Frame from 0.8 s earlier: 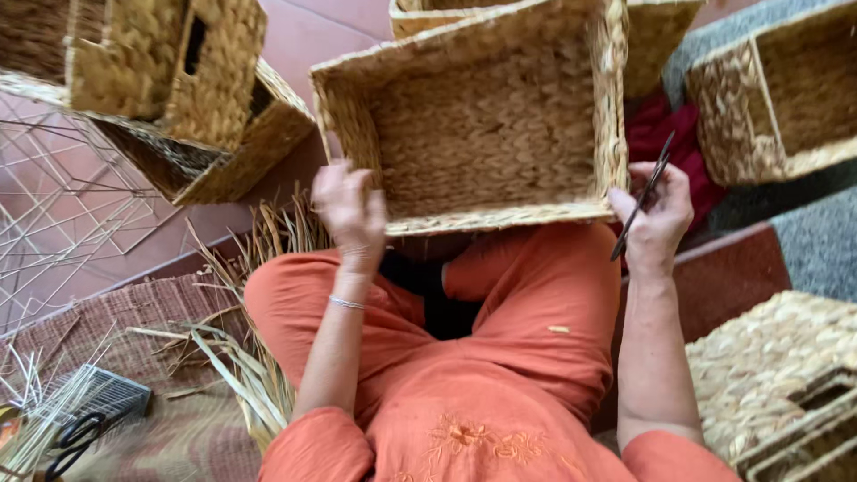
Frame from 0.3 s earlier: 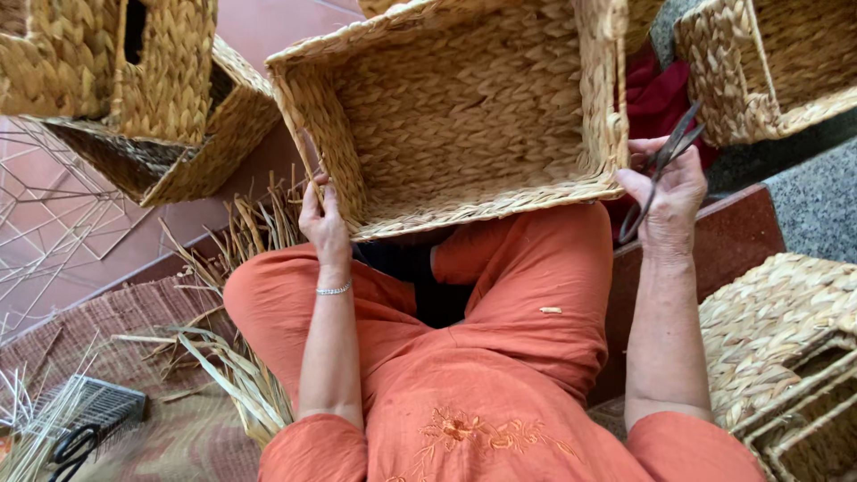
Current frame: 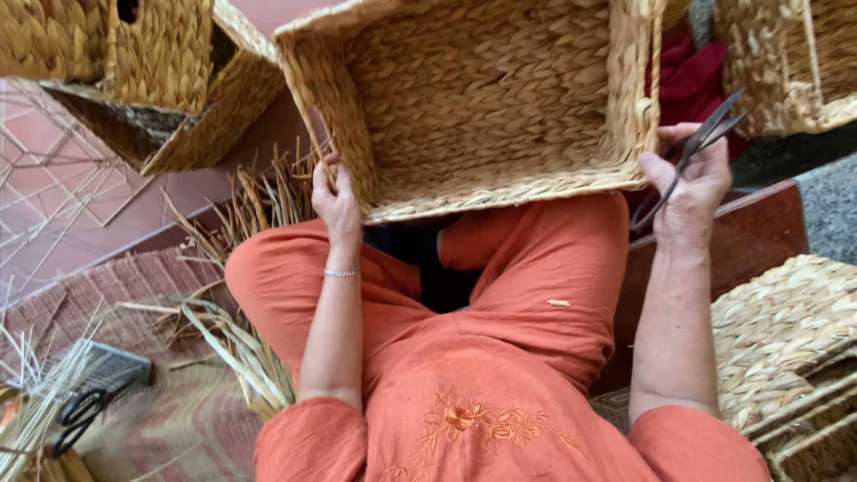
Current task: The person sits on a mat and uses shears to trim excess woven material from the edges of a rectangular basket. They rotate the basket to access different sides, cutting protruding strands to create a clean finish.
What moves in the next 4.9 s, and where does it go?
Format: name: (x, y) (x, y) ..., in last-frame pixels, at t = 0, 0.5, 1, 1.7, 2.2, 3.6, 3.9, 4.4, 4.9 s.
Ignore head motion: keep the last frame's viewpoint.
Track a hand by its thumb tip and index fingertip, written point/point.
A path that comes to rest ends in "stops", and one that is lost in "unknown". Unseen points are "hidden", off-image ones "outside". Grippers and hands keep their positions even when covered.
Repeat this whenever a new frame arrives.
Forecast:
rectangular woven basket: (479, 96) (470, 108) (468, 118) (466, 113) (463, 114) (460, 115) (473, 109) (489, 105) (497, 105)
dark metal shears: (688, 151) (698, 170) (725, 216) (657, 220) (650, 228) (644, 149) (558, 113) (490, 65) (475, 57)
left hand: (343, 168)/(337, 156) (378, 168)/(373, 150) (633, 171)/(630, 166) (626, 169)/(624, 170) (611, 149)/(611, 151) (458, 78)/(464, 77) (433, 43)/(434, 40) (431, 51)/(432, 52) (439, 62)/(443, 61)
right hand: (642, 160)/(679, 132) (660, 192)/(697, 144) (712, 224)/(699, 203) (648, 210)/(640, 234) (638, 230)/(642, 229) (616, 159)/(638, 114) (526, 132)/(548, 88) (458, 94)/(485, 50) (443, 79)/(480, 58)

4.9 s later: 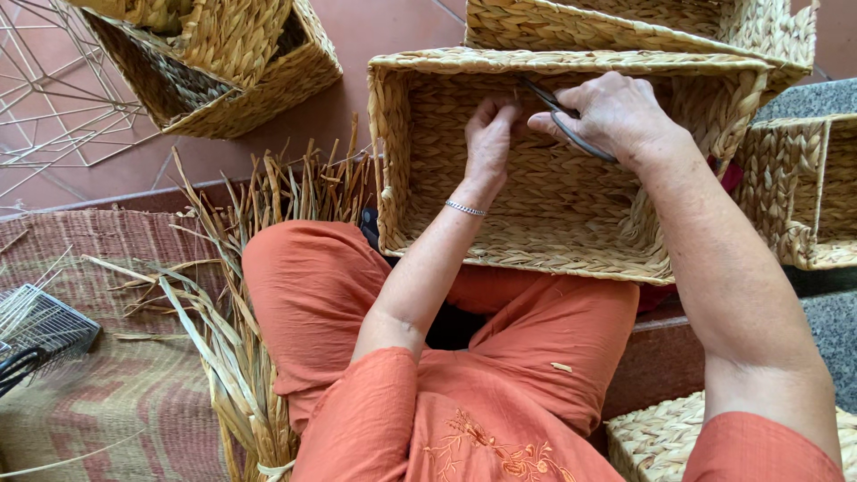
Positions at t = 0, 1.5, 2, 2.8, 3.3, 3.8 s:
rectangular woven basket: (556, 161) (566, 190) stops
dark metal shears: (562, 115) (560, 283) (559, 269) (529, 269) (521, 274) (519, 273)
left hand: (513, 108)/(516, 108) (406, 214)/(402, 198) (484, 246)/(488, 244) stops
right hand: (530, 127)/(563, 116) (547, 305)/(554, 264) (546, 295)/(554, 256) (520, 297)/(526, 253) (509, 290)/(530, 270) (506, 291)/(529, 267)

